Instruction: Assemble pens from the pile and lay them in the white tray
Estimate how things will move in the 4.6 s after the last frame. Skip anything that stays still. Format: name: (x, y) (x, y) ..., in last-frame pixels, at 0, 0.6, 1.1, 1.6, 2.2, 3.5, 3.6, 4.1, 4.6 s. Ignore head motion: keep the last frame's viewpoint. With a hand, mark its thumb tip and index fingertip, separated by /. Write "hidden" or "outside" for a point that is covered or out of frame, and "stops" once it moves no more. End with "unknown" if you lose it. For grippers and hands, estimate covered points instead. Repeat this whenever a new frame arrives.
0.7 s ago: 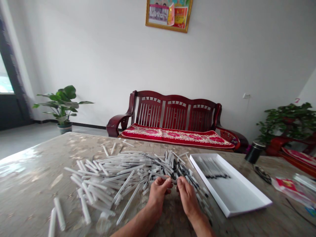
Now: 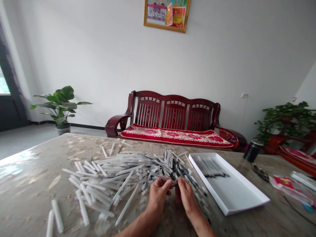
translucent pen barrel: (167, 179) (167, 191) (157, 173) (157, 173) (158, 173) (167, 176) (167, 177) (193, 172) (230, 162)
clear pen cap: hidden hidden hidden hidden (189, 182) (179, 184) (180, 182) (206, 174) hidden
left hand: (174, 180)/(170, 181) (173, 183)/(172, 197) (164, 171)/(160, 176) (163, 172)/(160, 176) (164, 173)/(162, 175) (171, 177)/(168, 178) (170, 176)/(166, 176) (192, 212)/(195, 211) unknown
right hand: (178, 177)/(176, 188) (179, 179)/(179, 189) (191, 182)/(188, 182) (185, 184)/(181, 182) (189, 183)/(188, 183) (177, 183)/(176, 184) (178, 182)/(176, 180) (197, 171)/(195, 171) (229, 158)/(225, 160)

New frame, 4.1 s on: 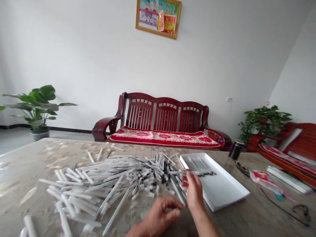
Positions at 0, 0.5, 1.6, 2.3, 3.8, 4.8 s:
translucent pen barrel: (184, 172) (217, 161) (203, 163) hidden hidden hidden
right hand: (187, 171)/(185, 171) (215, 157)/(212, 160) (202, 163)/(199, 158) (176, 189)/(181, 178) (184, 171)/(182, 170) (179, 179)/(179, 182)

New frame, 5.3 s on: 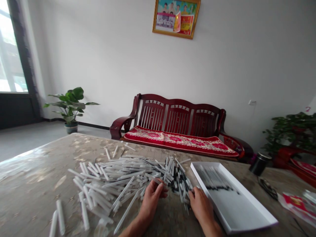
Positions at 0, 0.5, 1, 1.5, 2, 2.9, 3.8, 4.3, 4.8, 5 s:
translucent pen barrel: (158, 182) (159, 180) (160, 179) (157, 176) (157, 176) (163, 181) (163, 179) (166, 183) stops
thin pen refill: hidden hidden hidden (188, 189) (179, 187) (175, 184) (174, 180) hidden hidden hidden
left hand: (164, 183)/(163, 185) (163, 181)/(162, 183) (164, 179)/(163, 181) (159, 173)/(158, 176) (162, 175)/(161, 177) (166, 179)/(164, 181) (166, 178)/(163, 177) (170, 184)/(167, 182) stops
right hand: (192, 191)/(192, 195) (193, 192)/(192, 196) (192, 190)/(193, 195) (190, 189)/(188, 189) (185, 190)/(182, 190) (176, 185)/(176, 185) (180, 184)/(176, 182) (177, 185)/(177, 184) (177, 185)/(176, 184) (176, 185)/(175, 186)

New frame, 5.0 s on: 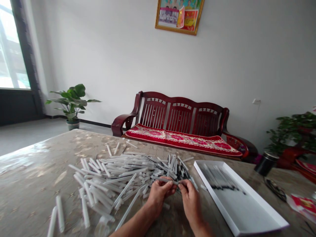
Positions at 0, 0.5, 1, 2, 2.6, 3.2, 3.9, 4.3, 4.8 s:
translucent pen barrel: (169, 181) (170, 182) (170, 184) (170, 183) (173, 207) (170, 180) (168, 177) (170, 179) (171, 180)
clear pen cap: hidden hidden hidden hidden hidden hidden (197, 185) (185, 185) (183, 185)
left hand: (174, 182)/(171, 181) (176, 183)/(172, 183) (177, 184)/(173, 185) (178, 184)/(174, 186) (179, 188)/(180, 201) (172, 178)/(171, 179) (170, 176)/(168, 176) (170, 177)/(168, 177) (172, 180)/(169, 180)
right hand: (180, 183)/(179, 184) (182, 184)/(179, 187) (182, 183)/(179, 193) (181, 183)/(179, 193) (187, 182)/(185, 191) (208, 190)/(199, 181) (199, 182)/(197, 180) (187, 183)/(186, 183) (185, 183)/(185, 184)

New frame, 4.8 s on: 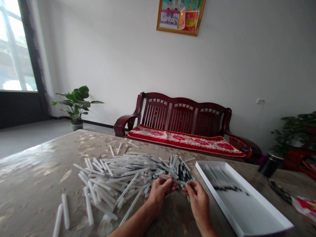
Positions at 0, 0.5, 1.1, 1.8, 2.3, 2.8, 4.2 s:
white shallow tray: (238, 196) (238, 196) (238, 196) (238, 196) (237, 195) (237, 196) (244, 208)
translucent pen barrel: (173, 180) (174, 181) (211, 175) (231, 170) (235, 176) hidden hidden
clear pen cap: (185, 185) (187, 185) (221, 173) hidden hidden hidden hidden
left hand: (174, 179)/(171, 180) (175, 181)/(172, 181) (181, 189)/(177, 188) (180, 192)/(178, 193) (179, 190)/(178, 192) (177, 190)/(177, 191) (172, 190)/(174, 189)
right hand: (187, 183)/(186, 184) (186, 183)/(185, 183) (215, 171)/(212, 173) (236, 174)/(232, 173) (249, 189)/(243, 188) (241, 184)/(234, 179) (213, 196)/(207, 192)

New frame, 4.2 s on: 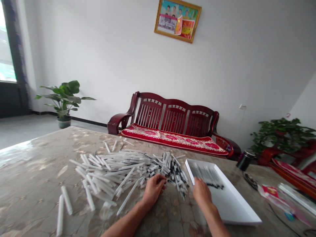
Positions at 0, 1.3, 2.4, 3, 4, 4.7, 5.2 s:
translucent pen barrel: hidden hidden (150, 174) (150, 175) (158, 175) (155, 179) (150, 177)
left hand: (165, 181)/(166, 181) (140, 181)/(140, 177) (153, 177)/(155, 175) (154, 180)/(157, 176) (160, 183)/(161, 183) (159, 175)/(156, 179) (158, 175)/(155, 177)
right hand: (199, 186)/(194, 183) (181, 176)/(180, 176) (170, 178)/(167, 177) (170, 179)/(166, 179) (167, 175)/(166, 176) (193, 182)/(188, 184) (194, 184)/(187, 185)

